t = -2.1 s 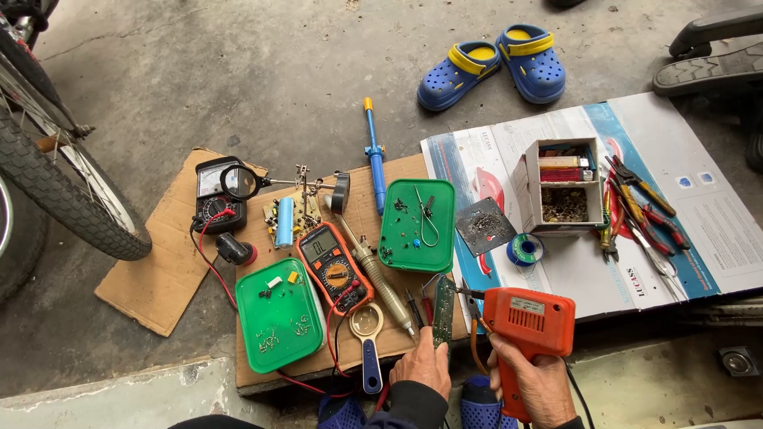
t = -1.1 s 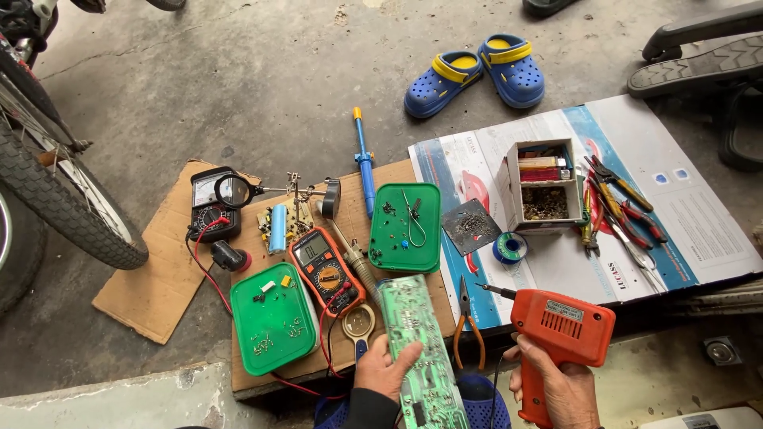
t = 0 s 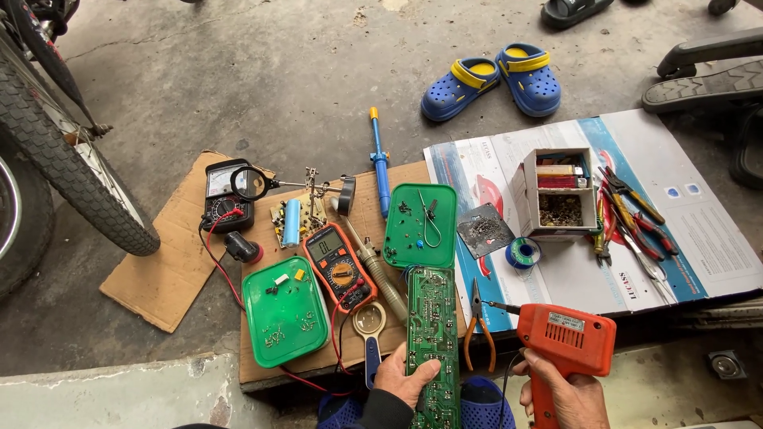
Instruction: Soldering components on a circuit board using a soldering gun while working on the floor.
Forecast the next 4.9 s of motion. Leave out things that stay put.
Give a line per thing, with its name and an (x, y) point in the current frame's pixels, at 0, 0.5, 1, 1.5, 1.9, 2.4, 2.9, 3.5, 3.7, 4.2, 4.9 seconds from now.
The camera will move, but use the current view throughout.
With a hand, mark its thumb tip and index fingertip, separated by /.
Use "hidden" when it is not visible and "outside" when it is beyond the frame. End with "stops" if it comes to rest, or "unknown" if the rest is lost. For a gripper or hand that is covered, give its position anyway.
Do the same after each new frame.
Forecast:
green circuit board: (433, 348) (437, 353) (447, 349) (454, 345) (459, 347) (460, 345) (462, 344) (463, 343) (462, 343) (461, 343) (463, 333)
orange soldering gun: (564, 344) (549, 354) (554, 326) (563, 334) (560, 328) (554, 327) (549, 326) (552, 326) (550, 325) (551, 324) (559, 325)
orange-handled needle-nose pliers: (477, 315) (477, 315) (483, 284) (496, 279) stops
left hand: (438, 361)/(409, 340) (436, 368)/(436, 355) (446, 366)/(431, 343) (451, 356)/(444, 338) (455, 357)/(435, 339) (457, 354)/(450, 339) (460, 351)/(458, 341) (460, 351)/(458, 340) (460, 350)/(456, 338) (458, 351)/(453, 340) (458, 350)/(453, 331)
right hand: (529, 347)/(526, 346) (515, 367)/(513, 378) (521, 335)/(517, 342) (525, 337)/(518, 344) (526, 330)/(519, 337) (520, 330)/(514, 337) (515, 328)/(510, 343) (516, 329)/(512, 345) (516, 329)/(511, 340) (515, 327)/(511, 345) (523, 328)/(516, 324)

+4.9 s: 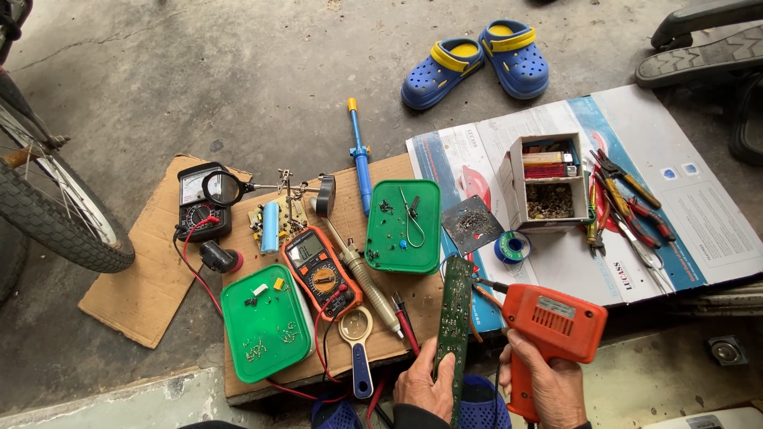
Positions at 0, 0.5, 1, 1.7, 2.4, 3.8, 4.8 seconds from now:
orange soldering gun: (551, 328) (558, 330) (549, 322) (544, 323) (551, 324) (568, 333) (549, 330)
left hand: (448, 356)/(444, 335) (442, 353)/(439, 338) (447, 359)/(435, 366) (448, 358)/(435, 366) (452, 357)/(445, 357) (451, 352)/(442, 330) (448, 350)/(437, 342)
right hand: (513, 332)/(507, 327) (521, 333)/(518, 326) (514, 324)/(510, 322) (508, 328)/(505, 337) (513, 328)/(509, 328) (527, 336)/(524, 331) (511, 333)/(506, 353)

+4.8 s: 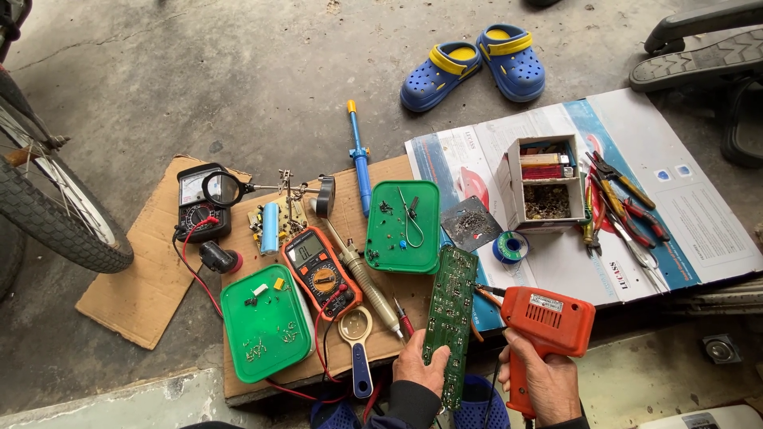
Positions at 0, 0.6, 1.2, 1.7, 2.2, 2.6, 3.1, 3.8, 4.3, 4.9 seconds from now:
green circuit board: (449, 325) (449, 324) (448, 324) (448, 323) (448, 322) (448, 322) (453, 300) (449, 312) stops
orange soldering gun: (545, 325) (545, 324) (545, 323) (545, 326) (545, 324) (545, 325) (557, 325) (561, 331) (553, 330) (547, 329)
left hand: (446, 347)/(435, 339) (445, 346)/(432, 334) (444, 345)/(437, 340) (443, 345)/(435, 337) (442, 346)/(437, 339) (443, 346)/(438, 336) (439, 337)/(439, 306) (445, 338)/(432, 314) (450, 335)/(439, 309) (450, 336)/(438, 309)
right hand: (508, 329)/(503, 348) (509, 329)/(505, 337) (509, 327)/(503, 338) (509, 330)/(504, 341) (508, 329)/(504, 337) (508, 329)/(504, 341) (518, 326)/(513, 332) (523, 331)/(520, 329) (515, 333)/(511, 337) (510, 332)/(505, 344)

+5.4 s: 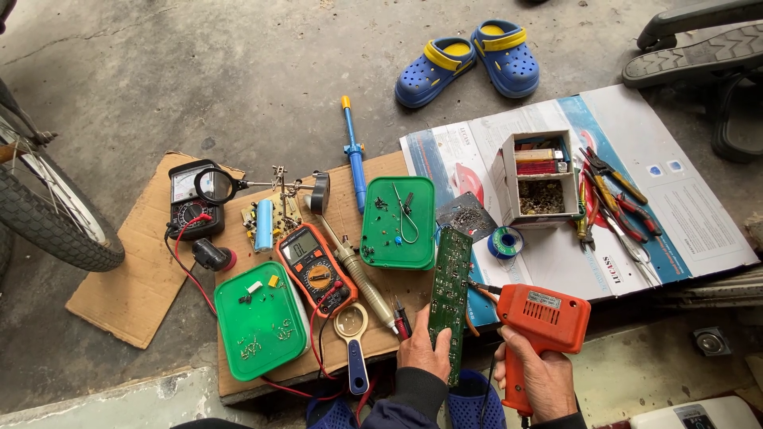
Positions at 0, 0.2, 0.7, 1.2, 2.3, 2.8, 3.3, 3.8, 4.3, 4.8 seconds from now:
green circuit board: (448, 304) (447, 303) (451, 286) (456, 274) (449, 295) (449, 296) (449, 296) (450, 294) (450, 281) (449, 285)
orange soldering gun: (541, 323) (541, 322) (548, 322) (568, 326) (548, 324) (543, 321) (542, 320) (542, 319) (559, 323) (557, 322)
left hand: (444, 331)/(433, 304) (444, 331)/(433, 305) (446, 328)/(435, 297) (447, 314)/(433, 270) (446, 335)/(423, 317) (445, 335)/(437, 322) (444, 336)/(437, 322) (445, 337)/(442, 319) (439, 330)/(436, 315) (447, 326)/(431, 316)
right hand: (504, 327)/(500, 339) (504, 327)/(501, 336) (509, 327)/(505, 325) (527, 325)/(523, 326) (512, 327)/(509, 323) (508, 324)/(504, 326) (508, 321)/(504, 321) (507, 321)/(504, 321) (519, 322)/(517, 322) (518, 324)/(516, 320)

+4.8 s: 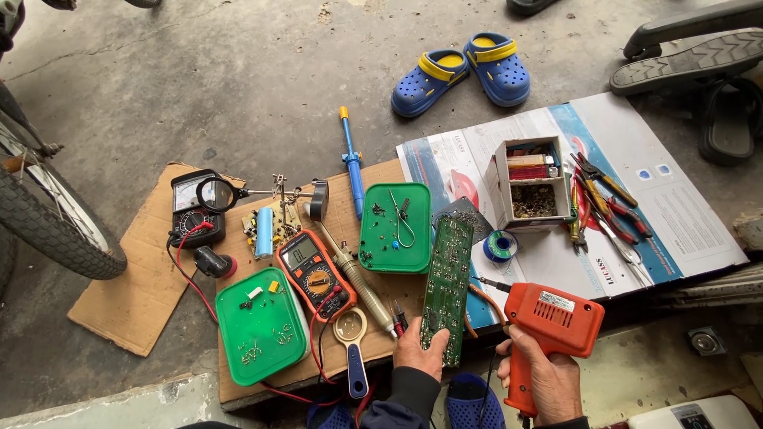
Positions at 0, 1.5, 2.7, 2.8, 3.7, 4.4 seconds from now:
orange soldering gun: (552, 323) (538, 321) (558, 324) (553, 324) (561, 339) (560, 342)
left hand: (445, 330)/(430, 320) (445, 327)/(440, 319) (442, 321)/(437, 317) (443, 323)/(432, 319) (432, 340)/(426, 315) (443, 360)/(440, 307)
right hand: (514, 326)/(512, 322) (503, 327)/(500, 325) (520, 323)/(517, 322) (517, 325)/(510, 325) (525, 342)/(514, 342) (523, 346)/(513, 346)

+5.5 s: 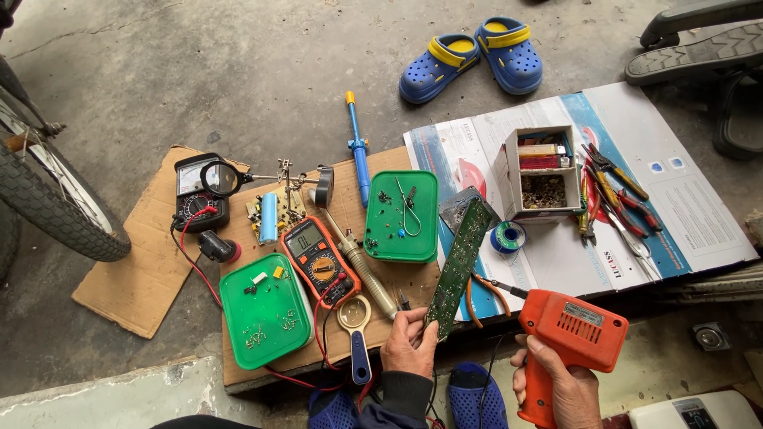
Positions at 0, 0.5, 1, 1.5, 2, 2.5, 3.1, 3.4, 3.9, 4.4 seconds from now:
green circuit board: (458, 269) (467, 269) (452, 284) (453, 285) (453, 292) (447, 303) stops
orange soldering gun: (571, 335) (595, 340) (592, 341) (578, 336) (566, 331) (557, 320) (530, 299) (529, 297) (530, 298) (535, 297)
left hand: (436, 325)/(428, 316) (429, 334)/(426, 307) (432, 327)/(435, 309) (423, 329)/(417, 316) (433, 334)/(429, 324) (427, 347)/(426, 335) (433, 349)/(429, 335) stops
right hand: (532, 336)/(520, 336) (555, 337)/(541, 337) (552, 336)/(539, 338) (537, 334)/(529, 336) (526, 333)/(521, 331) (518, 323)/(513, 322) (495, 306)/(494, 314) (494, 303)/(492, 312) (494, 304)/(491, 318) (500, 303)/(496, 309)

